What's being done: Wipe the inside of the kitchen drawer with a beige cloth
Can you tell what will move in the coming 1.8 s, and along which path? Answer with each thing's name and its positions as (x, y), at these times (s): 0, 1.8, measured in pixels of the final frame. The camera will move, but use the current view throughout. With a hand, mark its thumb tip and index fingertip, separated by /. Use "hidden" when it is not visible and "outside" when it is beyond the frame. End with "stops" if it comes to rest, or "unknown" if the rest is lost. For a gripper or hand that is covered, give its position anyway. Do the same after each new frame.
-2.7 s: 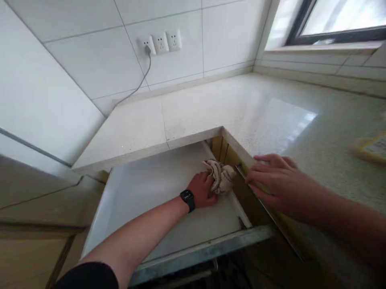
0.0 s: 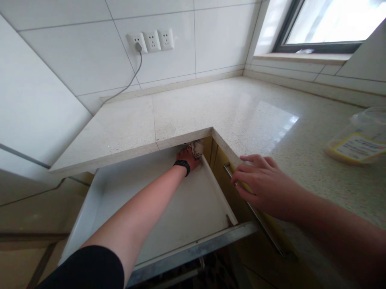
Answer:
beige cloth: (195, 149) (148, 236)
left hand: (198, 160)/(190, 149) (141, 262)/(141, 244)
right hand: (238, 184)/(235, 185) (177, 208)/(180, 200)

